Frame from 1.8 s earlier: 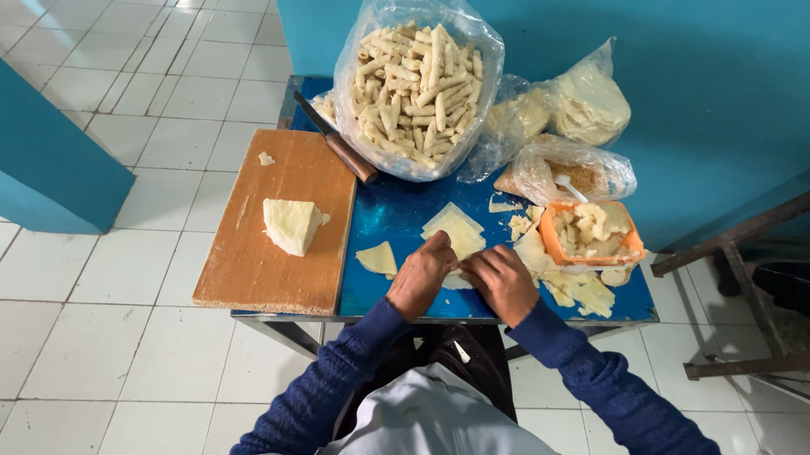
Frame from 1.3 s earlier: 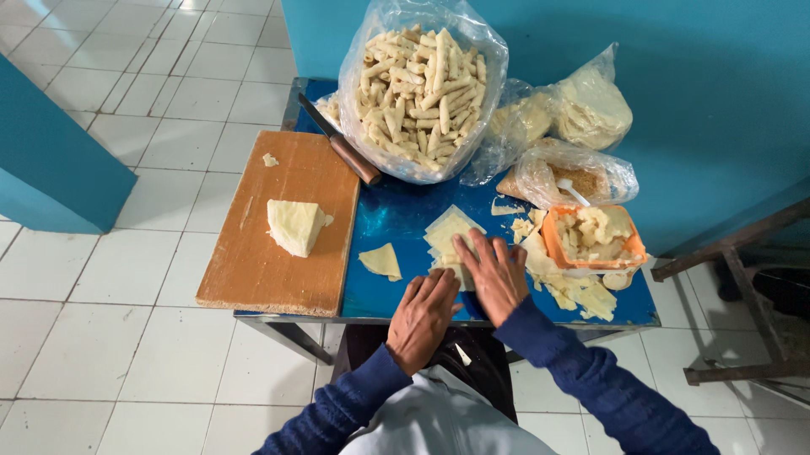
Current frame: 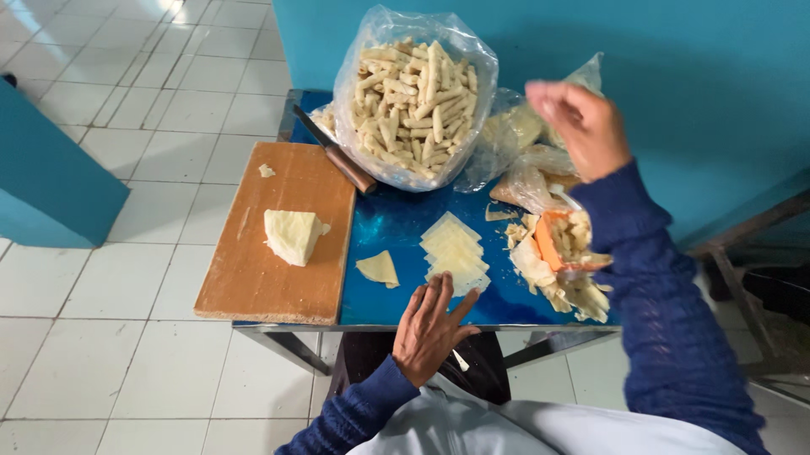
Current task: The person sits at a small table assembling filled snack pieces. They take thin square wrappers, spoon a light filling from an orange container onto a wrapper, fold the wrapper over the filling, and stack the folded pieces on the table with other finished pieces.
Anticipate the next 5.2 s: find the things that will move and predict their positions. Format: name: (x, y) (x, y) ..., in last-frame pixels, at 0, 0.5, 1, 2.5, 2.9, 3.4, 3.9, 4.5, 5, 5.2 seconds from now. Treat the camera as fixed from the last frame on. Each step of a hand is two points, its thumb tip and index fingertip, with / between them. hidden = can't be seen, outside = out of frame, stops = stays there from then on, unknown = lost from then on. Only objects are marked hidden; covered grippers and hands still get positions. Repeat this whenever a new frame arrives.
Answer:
white plastic spoon: hidden (561, 192) (569, 192) (473, 278) (474, 281) (584, 188) (573, 196) stops
left hand: (477, 331)/(476, 288) (438, 291)/(429, 274) (434, 286)/(431, 278) (436, 280)/(436, 262) (434, 276)/(434, 259) (432, 274)/(433, 260) (435, 279)/(433, 258) (447, 276)/(448, 250) (456, 303)/(457, 276) (457, 299)/(456, 277)
right hand: (542, 102)/(531, 89) (564, 197)/(571, 200) (577, 186)/(569, 191) (504, 289)/(500, 280) (510, 293)/(496, 279) (601, 196)/(605, 195) (482, 281)/(491, 274) (480, 287)/(477, 268) (477, 276)/(477, 271) (471, 269)/(473, 265)

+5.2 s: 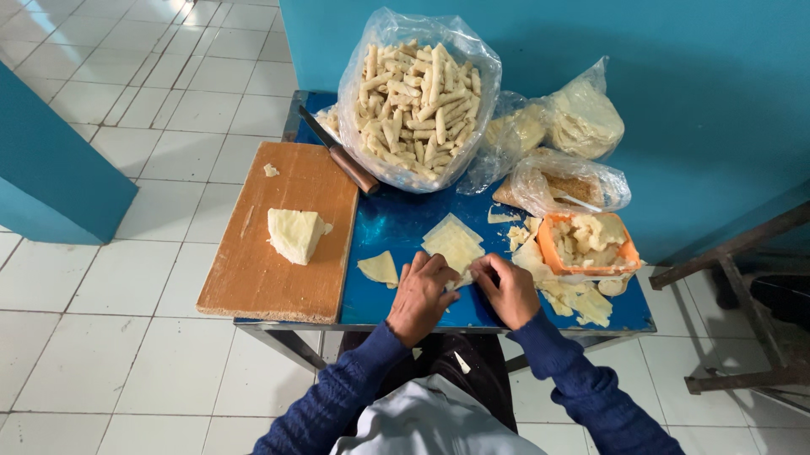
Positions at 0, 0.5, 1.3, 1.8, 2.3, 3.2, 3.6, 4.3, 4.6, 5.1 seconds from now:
left hand: (458, 301)/(458, 280) (442, 297)/(445, 265) (442, 271)/(440, 256) (459, 298)/(457, 277) (458, 272)/(455, 268) (454, 268)/(454, 267) (443, 275)/(449, 263) (446, 287)/(455, 272) (445, 283)/(446, 275) (451, 268)/(448, 264)

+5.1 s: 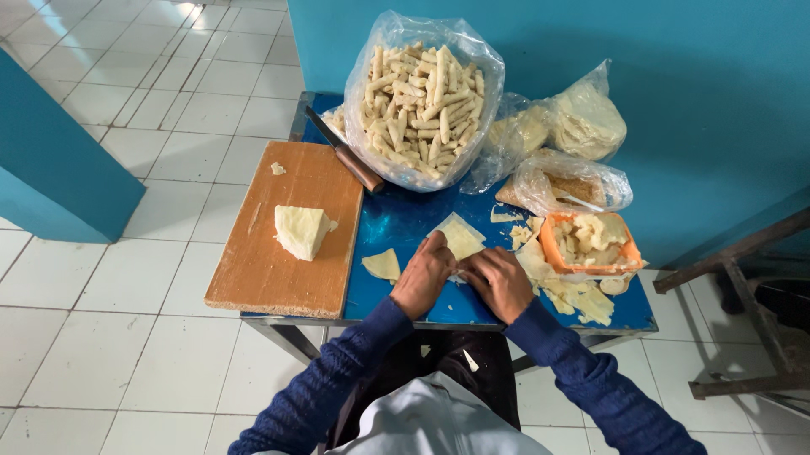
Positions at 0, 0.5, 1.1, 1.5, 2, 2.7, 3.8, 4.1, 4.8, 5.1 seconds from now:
white plastic spoon: (580, 200) (580, 200) (580, 200) (580, 200) (580, 200) (580, 200) (589, 189) (570, 186) (580, 201) (495, 250)
thin pale pastry wrapper: (459, 263) (463, 263) (469, 256) (472, 241) (488, 221) hidden hidden hidden hidden hidden
left hand: (454, 268)/(451, 264) (452, 270)/(452, 260) (446, 293)/(454, 276) (462, 298)/(458, 279) (468, 302)/(467, 278) (463, 305)/(469, 285) (442, 270)/(431, 264) (440, 266)/(435, 262) (441, 268)/(437, 253) (442, 267)/(435, 250)
right hand: (463, 273)/(465, 263) (483, 284)/(469, 263) (481, 270)/(462, 250) (472, 253)/(456, 221) (497, 221)/(487, 199) (565, 158)/(560, 160) (598, 183)/(603, 187) (579, 181)/(572, 180) (599, 207)/(595, 202) (521, 255)/(518, 253)

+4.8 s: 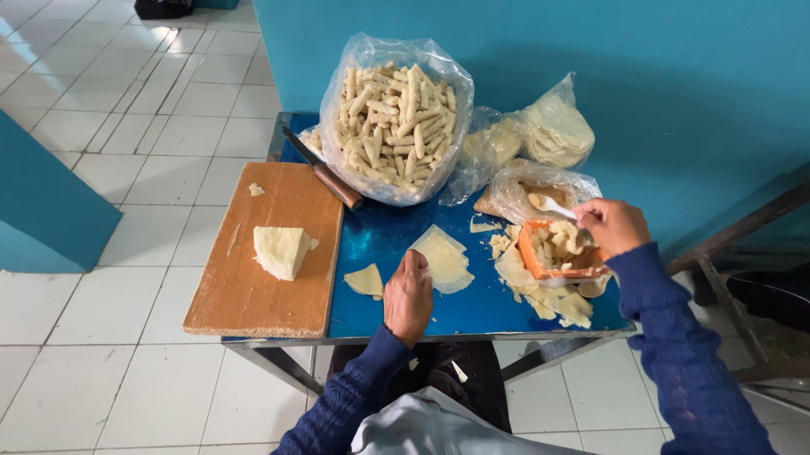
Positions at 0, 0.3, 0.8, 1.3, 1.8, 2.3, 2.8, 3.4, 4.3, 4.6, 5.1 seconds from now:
white plastic spoon: (557, 207) (478, 260) (460, 275) (460, 274) (564, 193) (556, 205) stops
left hand: (426, 280)/(421, 266) (426, 279)/(419, 263) (432, 278)/(425, 257) (433, 279)/(426, 257) (441, 278)/(436, 256) (432, 279)/(433, 260) (444, 299)/(441, 266) (448, 302)/(444, 271) (443, 283)/(443, 274) (443, 273)/(442, 269) (435, 266)/(439, 263)
right hand: (575, 212)/(571, 207) (504, 263)/(501, 261) (494, 284)/(486, 274) (500, 288)/(483, 273) (582, 198)/(585, 197) (472, 278)/(476, 270) (466, 283)/(460, 260) (464, 284)/(460, 277) (456, 279)/(456, 271) stops

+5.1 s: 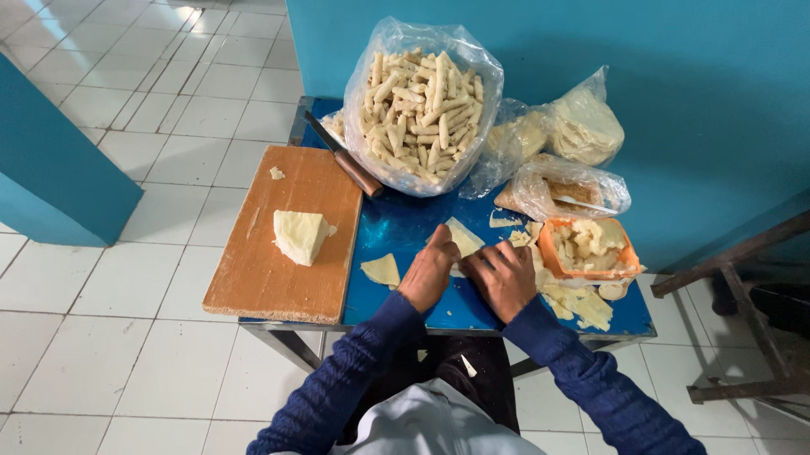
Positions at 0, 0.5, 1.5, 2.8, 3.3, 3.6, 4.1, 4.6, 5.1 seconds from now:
white plastic spoon: (580, 203) (580, 203) hidden (573, 189) (577, 194) (566, 214) (475, 258) (475, 263) (592, 186)
thin pale pastry wrapper: (461, 264) (468, 245) (452, 79) hidden hidden hidden hidden hidden hidden
left hand: (450, 259)/(454, 256) (452, 287)/(455, 264) (473, 305)/(475, 272) (433, 260)/(432, 252) (440, 260)/(439, 252) (441, 263)/(437, 244) (445, 263)/(437, 238) (445, 257)/(442, 237) (456, 263)/(448, 243)
right hand: (473, 270)/(470, 259) (485, 261)/(461, 234) (480, 71)/(492, 38) (582, 189)/(572, 190) (574, 183)/(576, 185) (580, 215)/(572, 208) (490, 263)/(493, 260) (506, 272)/(495, 261) (578, 192)/(578, 190)

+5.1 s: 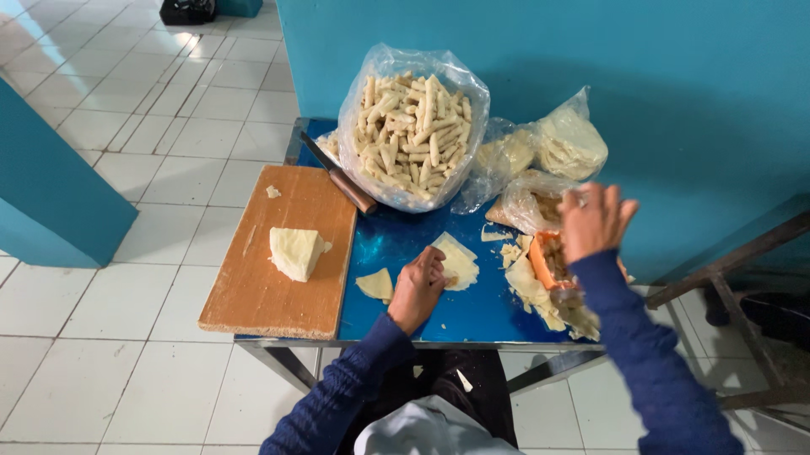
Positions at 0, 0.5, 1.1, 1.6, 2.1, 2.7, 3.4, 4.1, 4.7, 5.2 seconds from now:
white plastic spoon: (580, 200) (593, 216) stops
thin pale pastry wrapper: (456, 269) (454, 271) (455, 272) (456, 276) (453, 268) (452, 269) (452, 270) (452, 268) (458, 246) (478, 227)
left hand: (450, 278)/(442, 257) (445, 291)/(446, 266) (448, 292)/(450, 270) (448, 294)/(450, 274) (444, 271)/(450, 269) (445, 267)/(447, 266) (450, 265)/(450, 260) (430, 272)/(437, 261) (438, 289)/(445, 271) (436, 278)/(444, 264)
right hand: (567, 206)/(567, 203) (478, 278)/(482, 276) (476, 275)/(483, 275) (471, 289)/(466, 277) (462, 268)/(463, 264) (456, 280)/(455, 272) (455, 273)/(460, 269) (464, 272)/(456, 264) (453, 251)/(441, 218) (477, 221)/(473, 190)

